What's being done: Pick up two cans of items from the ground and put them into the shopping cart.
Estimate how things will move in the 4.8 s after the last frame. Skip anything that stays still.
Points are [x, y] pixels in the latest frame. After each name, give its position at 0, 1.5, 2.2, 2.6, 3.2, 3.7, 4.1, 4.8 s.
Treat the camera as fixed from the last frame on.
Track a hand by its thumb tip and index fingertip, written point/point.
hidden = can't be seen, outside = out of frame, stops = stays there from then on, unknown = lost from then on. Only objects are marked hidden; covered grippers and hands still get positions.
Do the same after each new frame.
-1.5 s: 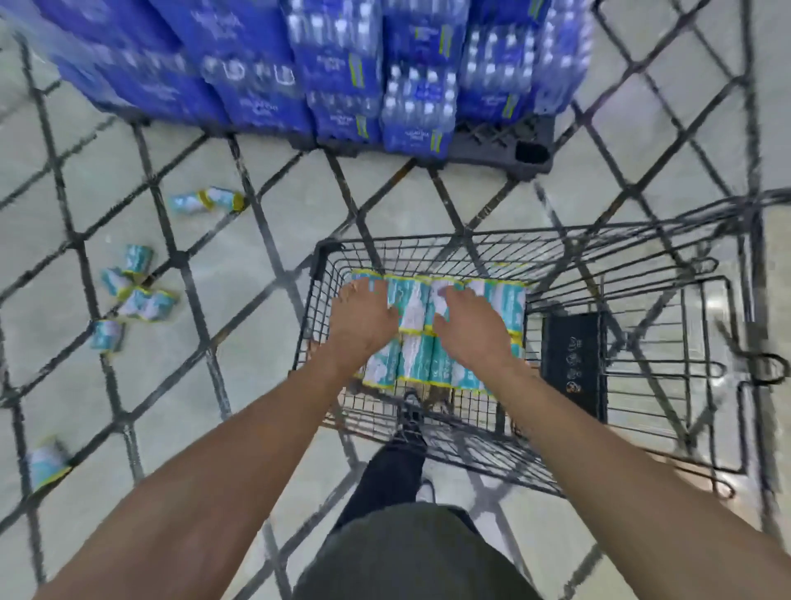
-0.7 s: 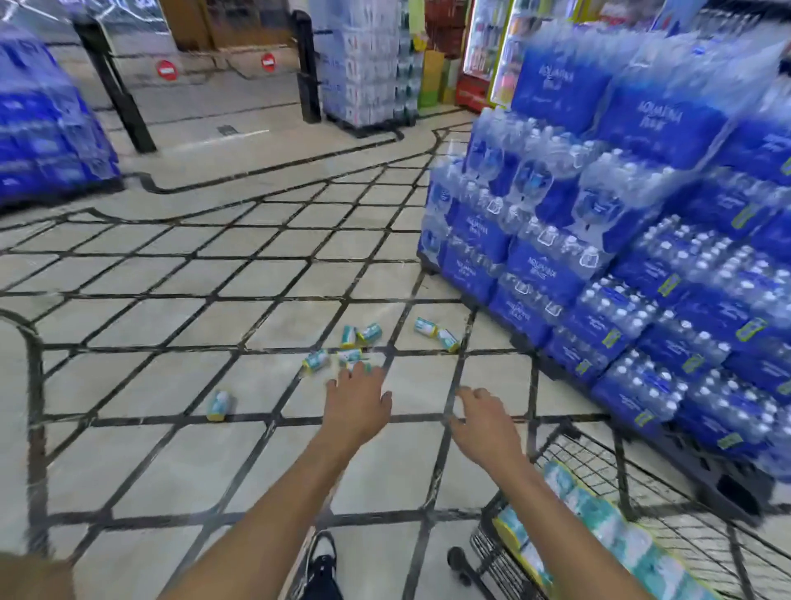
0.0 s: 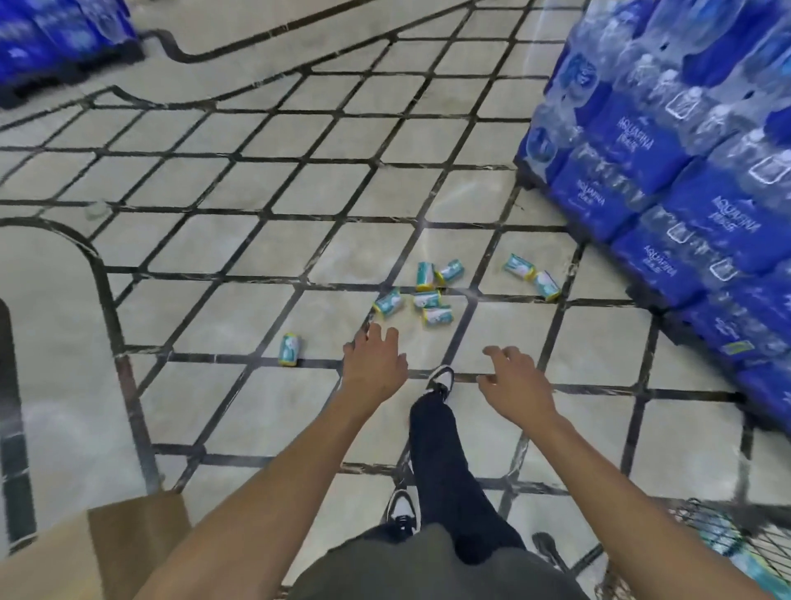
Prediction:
teal can with yellow rims: [388, 303] [390, 299] [411, 259] [443, 224] [548, 406] outside outside outside
teal can with yellow rims: [438, 317] [434, 322] [472, 267] [529, 254] [649, 538] outside outside outside
left hand: [402, 355]/[388, 339] [396, 305]/[387, 289] [430, 250]/[413, 240] [470, 211]/[449, 198] [600, 437]/[563, 383] outside outside outside
right hand: [485, 376]/[487, 352] [435, 330]/[434, 310] [455, 260]/[480, 257] [507, 233]/[551, 238] [634, 512]/[698, 566] outside outside outside

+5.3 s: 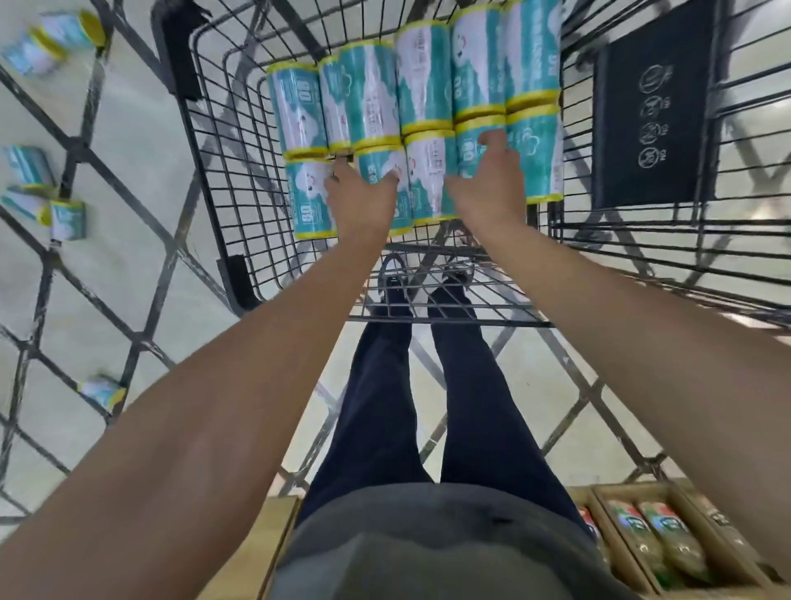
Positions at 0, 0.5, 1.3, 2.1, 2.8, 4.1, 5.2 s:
teal can with yellow rims: [383, 189] [178, 188] stops
teal can with yellow rims: [482, 161] [285, 170] stops
black wire shopping cart: [531, 142] [582, 118] [587, 127] [479, 137] [365, 128] [297, 141] [297, 141]
left hand: [393, 170]/[341, 164] [418, 328]/[380, 307] [408, 337]/[382, 312] [305, 345]/[297, 327] [161, 334]/[174, 317] outside outside
right hand: [450, 174]/[479, 141] [558, 332]/[601, 282] [617, 356]/[658, 314] [499, 377]/[551, 342] [336, 371]/[395, 343] [12, 356]/[44, 293] outside

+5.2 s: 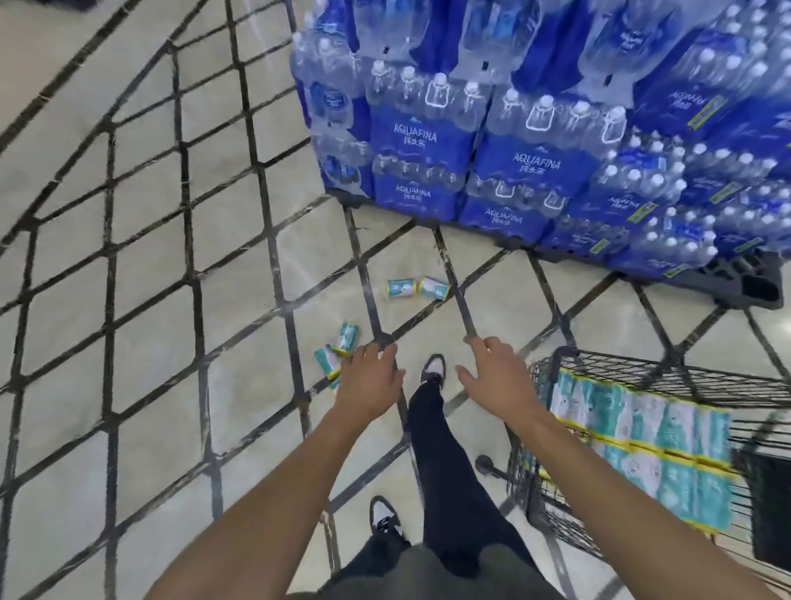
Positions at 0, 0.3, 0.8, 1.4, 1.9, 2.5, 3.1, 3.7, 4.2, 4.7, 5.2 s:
teal can with yellow rims: [402, 288] [402, 288] [402, 288] [407, 276] [424, 215] [488, 332] [664, 537] [677, 482] [669, 475] [707, 490] outside
teal can with yellow rims: [434, 288] [434, 288] [432, 285] [433, 285] [479, 238] [582, 372] outside [734, 522] [708, 486] [761, 502] outside
left hand: [400, 371]/[392, 351] [403, 297]/[399, 286] [399, 296]/[403, 280] [409, 287]/[399, 273] [445, 213]/[417, 211] [523, 338]/[485, 321] [730, 560]/[666, 521] [733, 493]/[650, 460] [710, 486]/[653, 462] [738, 482]/[682, 454] [787, 567]/[724, 526]
right hand: [460, 365]/[469, 343] [451, 287]/[461, 272] [426, 289]/[435, 272] [426, 289]/[436, 274] [464, 209]/[490, 210] [571, 340]/[619, 349] outside [735, 501]/[771, 509] [715, 478]/[730, 473] outside/[788, 486] outside

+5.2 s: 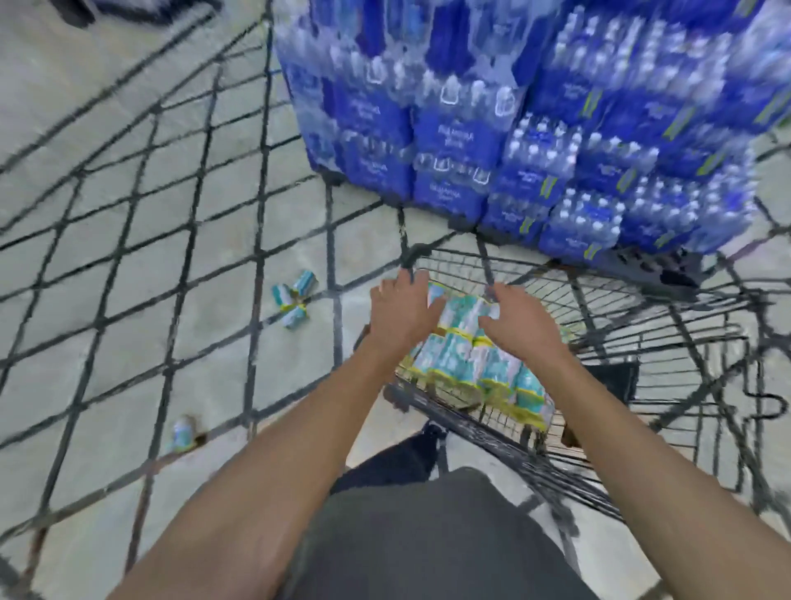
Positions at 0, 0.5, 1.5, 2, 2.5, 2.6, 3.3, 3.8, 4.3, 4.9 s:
teal can with yellow rims: [184, 433] [184, 433] [184, 433] [184, 433] [179, 430] [178, 430] [204, 388] [153, 320] [89, 267] [244, 322]
teal can with yellow rims: [294, 317] [294, 317] [294, 317] [294, 317] [289, 316] [291, 317] [274, 341] [208, 292] [174, 249] [345, 338]
left hand: [441, 296]/[419, 282] [215, 367]/[192, 354] [105, 357]/[95, 363] [170, 380]/[157, 384] [194, 429]/[167, 436] [192, 427]/[168, 437] [214, 384]/[198, 392] [161, 311]/[145, 321] [100, 257]/[82, 260] [257, 318]/[249, 313]
right hand: [482, 320]/[490, 293] [285, 363]/[288, 324] [201, 315]/[199, 294] [246, 317]/[241, 303] [286, 319]/[276, 312] [286, 320]/[277, 311] [262, 350]/[268, 333] [184, 291]/[199, 275] [129, 236]/[170, 228] [298, 311]/[373, 316]

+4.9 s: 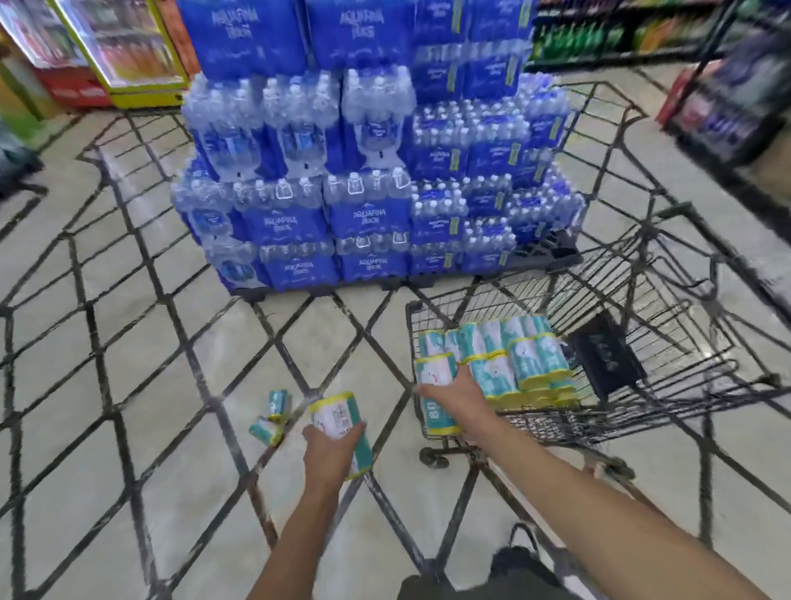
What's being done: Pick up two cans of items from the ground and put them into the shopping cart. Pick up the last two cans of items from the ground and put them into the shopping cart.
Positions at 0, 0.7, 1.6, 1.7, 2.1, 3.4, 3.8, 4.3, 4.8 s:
teal can with yellow rims: [342, 434] [484, 382] [452, 384] [453, 382] [457, 373] hidden hidden hidden hidden
teal can with yellow rims: [439, 395] [559, 377] [498, 371] [499, 370] [503, 360] hidden hidden hidden hidden
left hand: [366, 417]/[337, 425] [513, 369]/[480, 372] [467, 374]/[443, 376] [466, 371]/[444, 371] [470, 369]/[450, 360] [207, 444]/[187, 439] [182, 403]/[171, 404] [222, 395]/[218, 411] [264, 417]/[260, 437]
right hand: [411, 385]/[453, 363] [547, 358]/[574, 354] [481, 358]/[511, 348] [486, 358]/[510, 344] [500, 352]/[501, 337] [272, 406]/[266, 384] [229, 377]/[231, 364] [236, 377]/[246, 371] [262, 399]/[289, 399]

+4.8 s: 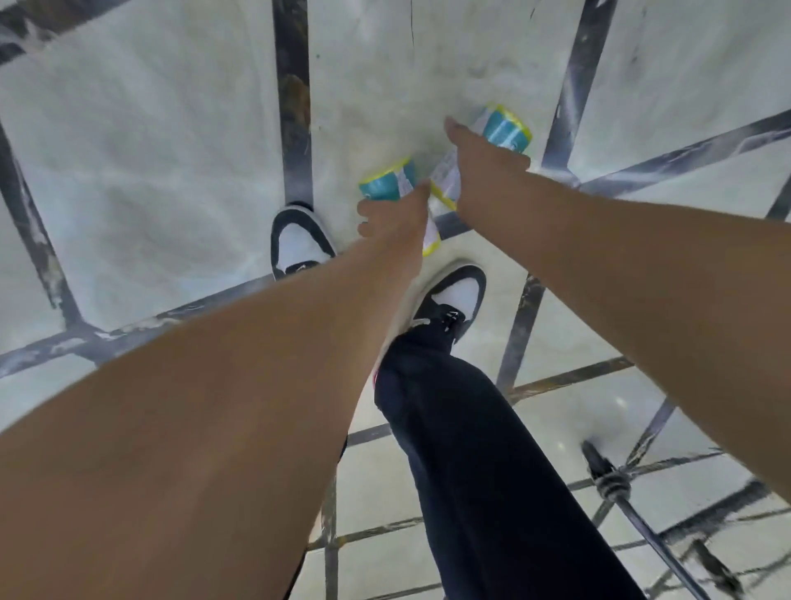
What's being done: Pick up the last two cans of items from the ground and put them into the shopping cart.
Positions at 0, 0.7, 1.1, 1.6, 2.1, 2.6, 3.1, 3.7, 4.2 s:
teal can with yellow rims: [400, 208] [388, 231] hidden hidden hidden hidden outside outside outside
teal can with yellow rims: [482, 155] [656, 196] hidden hidden hidden outside outside outside outside
left hand: [419, 179]/[374, 207] [459, 204]/[349, 187] unknown
right hand: [450, 112]/[506, 165] [599, 166]/[668, 167] unknown

